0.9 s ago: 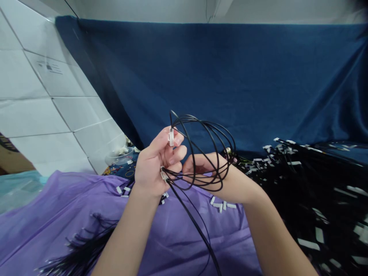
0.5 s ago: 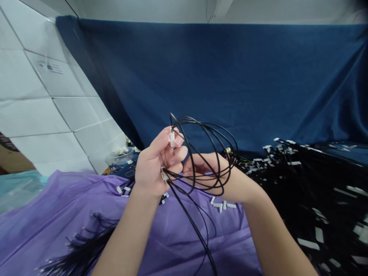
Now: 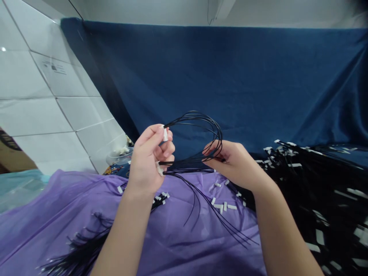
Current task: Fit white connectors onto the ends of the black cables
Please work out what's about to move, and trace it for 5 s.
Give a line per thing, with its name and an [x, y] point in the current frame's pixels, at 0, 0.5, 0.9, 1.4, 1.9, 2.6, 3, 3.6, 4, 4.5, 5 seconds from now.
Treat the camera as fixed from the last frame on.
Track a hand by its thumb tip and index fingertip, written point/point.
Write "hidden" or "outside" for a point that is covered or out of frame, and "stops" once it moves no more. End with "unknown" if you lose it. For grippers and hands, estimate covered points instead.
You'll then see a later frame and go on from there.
looped black cable bundle with white connectors: [195, 150] [192, 150] [187, 145] [192, 147] [196, 152] [197, 151] [197, 150] [199, 150] [199, 151] [202, 151] [203, 150]
left hand: [168, 128]/[165, 134] [165, 127]/[162, 132] [159, 126]/[154, 130] [169, 128]/[165, 132] [177, 131]/[174, 133] [175, 129]/[173, 132] [173, 129]/[171, 130] [176, 131]/[172, 129] [177, 131]/[175, 129] [183, 137]/[181, 131] [184, 137]/[182, 132]
right hand: [206, 161]/[204, 158] [213, 145]/[211, 143] [222, 136]/[222, 130] [241, 132]/[253, 120] [210, 150]/[203, 147] [220, 147]/[211, 148] [214, 149]/[210, 151] [213, 146]/[213, 151] [212, 147]/[213, 154] [217, 144]/[233, 160] [217, 143]/[230, 159]

